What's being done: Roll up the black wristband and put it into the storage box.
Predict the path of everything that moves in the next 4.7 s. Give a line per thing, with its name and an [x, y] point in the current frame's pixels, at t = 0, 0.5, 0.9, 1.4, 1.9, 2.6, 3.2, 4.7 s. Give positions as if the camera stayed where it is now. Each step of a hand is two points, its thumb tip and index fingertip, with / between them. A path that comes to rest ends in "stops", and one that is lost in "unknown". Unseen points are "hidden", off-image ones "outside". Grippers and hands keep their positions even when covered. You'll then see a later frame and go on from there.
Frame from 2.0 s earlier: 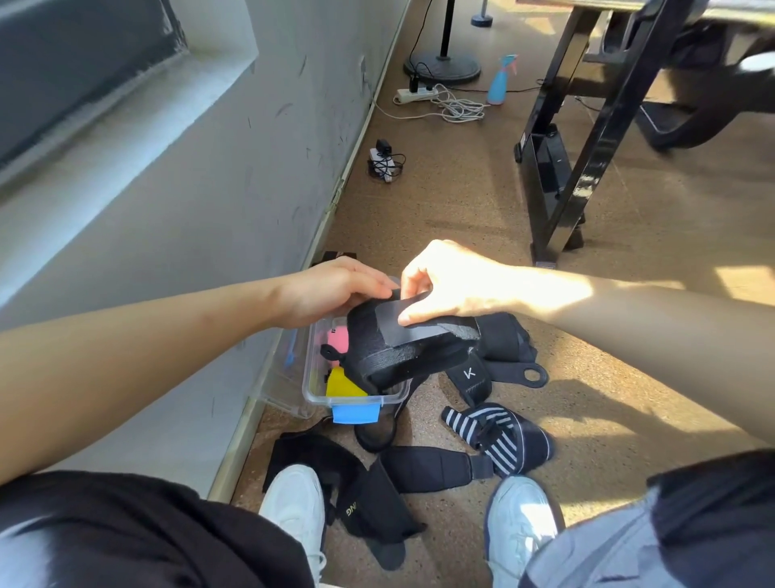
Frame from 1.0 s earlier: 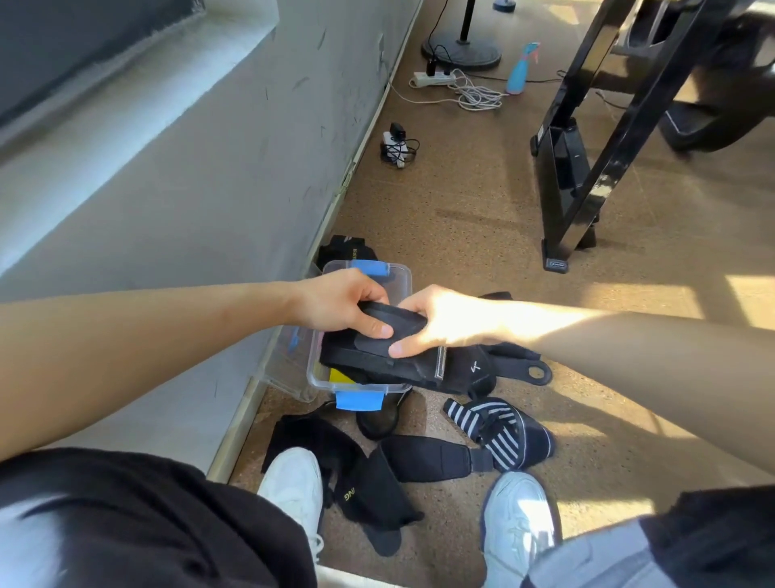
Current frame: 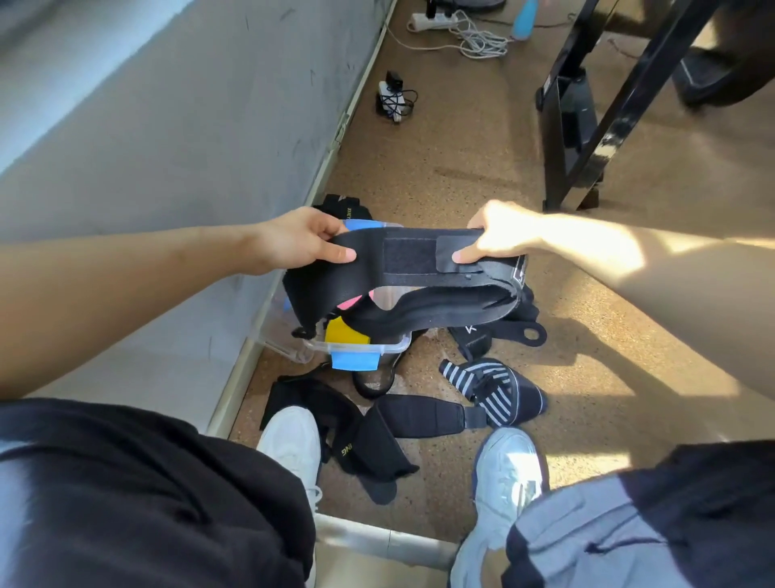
black wristband with grey stripes: [406, 273] [402, 297] [348, 365] [337, 354] [305, 357] [305, 361] [326, 314] [352, 333]
left hand: [349, 257]/[353, 257] [366, 239]/[361, 245] [329, 308]/[328, 311] [301, 298]/[309, 294] [262, 311]/[264, 305] [280, 272]/[261, 264] [302, 244]/[292, 243] [332, 295]/[338, 287]

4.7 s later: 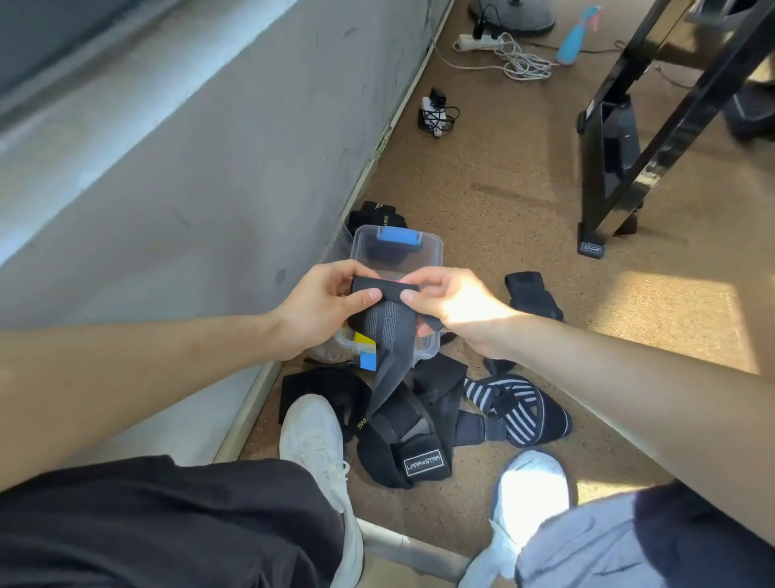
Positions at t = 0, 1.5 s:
black wristband with grey stripes: [390, 333] [404, 308]
left hand: [375, 295]/[381, 288] [388, 253]/[392, 277]
right hand: [404, 296]/[395, 288] [408, 279]/[401, 256]

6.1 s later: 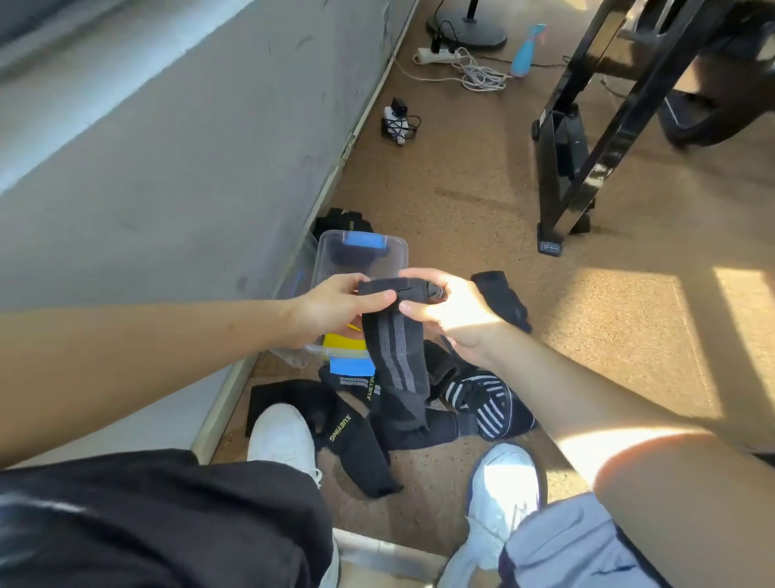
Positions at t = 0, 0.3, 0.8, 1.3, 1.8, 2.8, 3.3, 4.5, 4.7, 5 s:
black wristband with grey stripes: [395, 327] [365, 360] [339, 358] [347, 352] [357, 341] [353, 320] [365, 305] [394, 285] [396, 262] [429, 249]
black XUEYING strap with white lines: [354, 383] [354, 383] [354, 383] [354, 383] [354, 383] [354, 383] [362, 408] [378, 446] [357, 443] [326, 429]
left hand: [391, 294]/[391, 293] [361, 346]/[356, 334] [327, 329]/[329, 332] [343, 346]/[334, 322] [349, 341]/[344, 321] [350, 314]/[346, 292] [366, 294]/[352, 266] [401, 305]/[391, 236] [388, 280]/[389, 226] [379, 324]/[355, 308]
right hand: [401, 309]/[399, 278] [370, 336]/[367, 315] [341, 340]/[335, 320] [354, 333]/[349, 318] [358, 328]/[358, 303] [360, 320]/[355, 287] [372, 316]/[365, 266] [413, 273]/[410, 257] [415, 275]/[414, 240] [446, 259]/[450, 229]

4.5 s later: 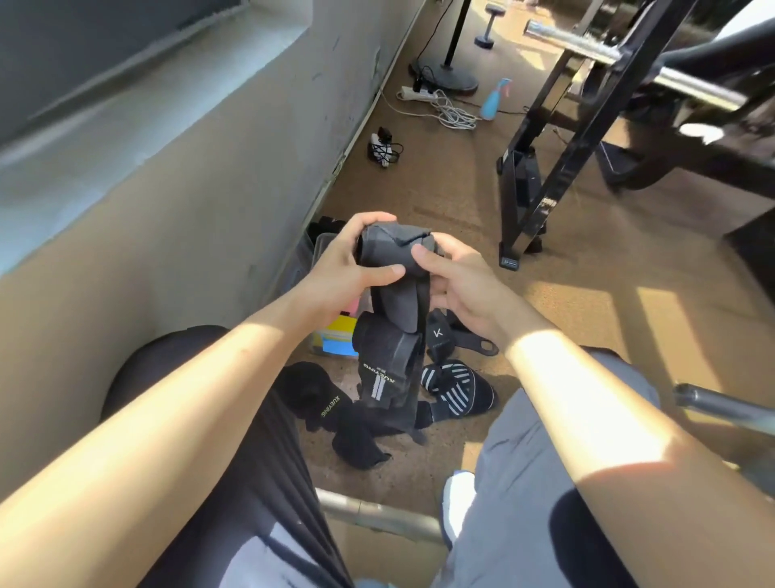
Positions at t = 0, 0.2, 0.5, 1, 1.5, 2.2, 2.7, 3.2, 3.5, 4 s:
black wristband with grey stripes: [396, 261] [400, 242] [423, 235] [443, 264] [410, 287] [408, 296] [401, 299] [402, 285] [398, 291] [400, 291]
black XUEYING strap with white lines: [386, 364] [383, 350] [358, 345] [311, 423] stops
left hand: [401, 275]/[395, 226] [396, 251]/[395, 218] [383, 290]/[363, 280] [379, 314]/[374, 300] [409, 265]/[411, 269] [406, 314]/[402, 263] [402, 281]/[399, 267] [403, 293]/[395, 256] [404, 270]/[401, 272] [404, 301]/[392, 254]
right hand: [412, 250]/[407, 242] [415, 249]/[412, 229] [436, 240]/[438, 223] [452, 263]/[459, 246] [420, 298]/[423, 261] [420, 274]/[411, 265] [407, 301]/[412, 258] [423, 283]/[411, 260] [416, 307]/[418, 254] [420, 274]/[406, 262]

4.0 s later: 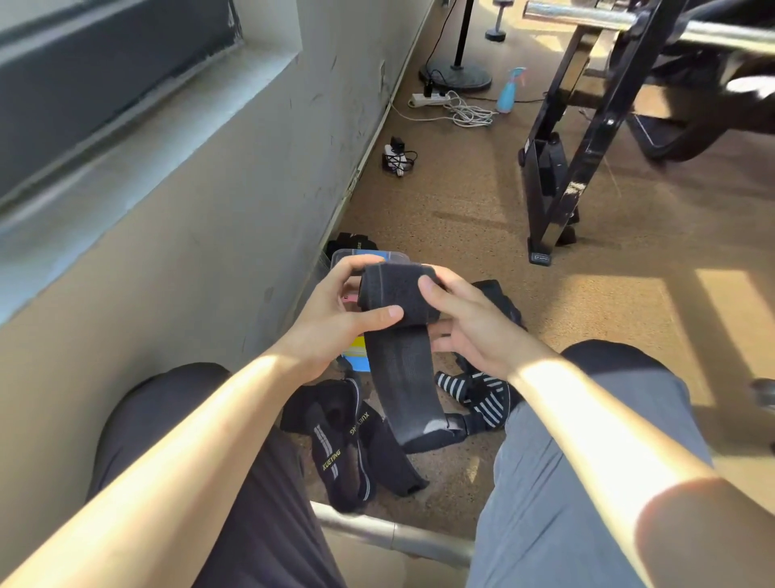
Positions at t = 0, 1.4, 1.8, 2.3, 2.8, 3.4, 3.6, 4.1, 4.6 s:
black wristband with grey stripes: [398, 303] [396, 294] [392, 283] [379, 239] [384, 247] [372, 277] [369, 284] stops
left hand: [401, 314]/[387, 265] [385, 271]/[386, 269] [392, 284]/[379, 256] [389, 244]/[368, 232] [339, 316]/[329, 298] [353, 335]/[350, 284] [345, 335]/[349, 286] [344, 333]/[349, 288] [357, 335]/[365, 295]
right hand: [417, 284]/[405, 272] [416, 311]/[415, 263] [416, 272]/[409, 256] [391, 255]/[391, 235] [390, 267]/[399, 250] [379, 293]/[383, 274] [376, 294]/[382, 281] [370, 308]/[377, 283] [396, 299]/[396, 283]

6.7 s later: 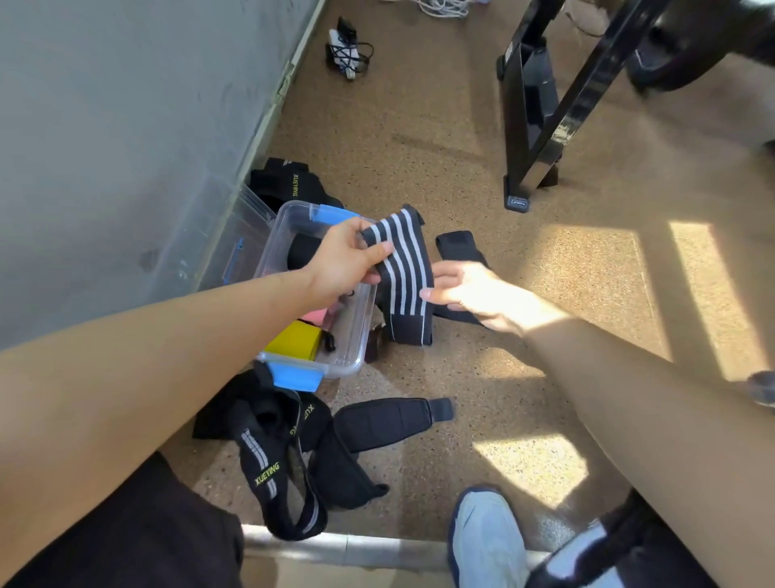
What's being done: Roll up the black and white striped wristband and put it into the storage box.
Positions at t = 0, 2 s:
black and white striped wristband: [402, 273] [407, 351]
left hand: [389, 247]/[381, 239] [380, 319]/[368, 317]

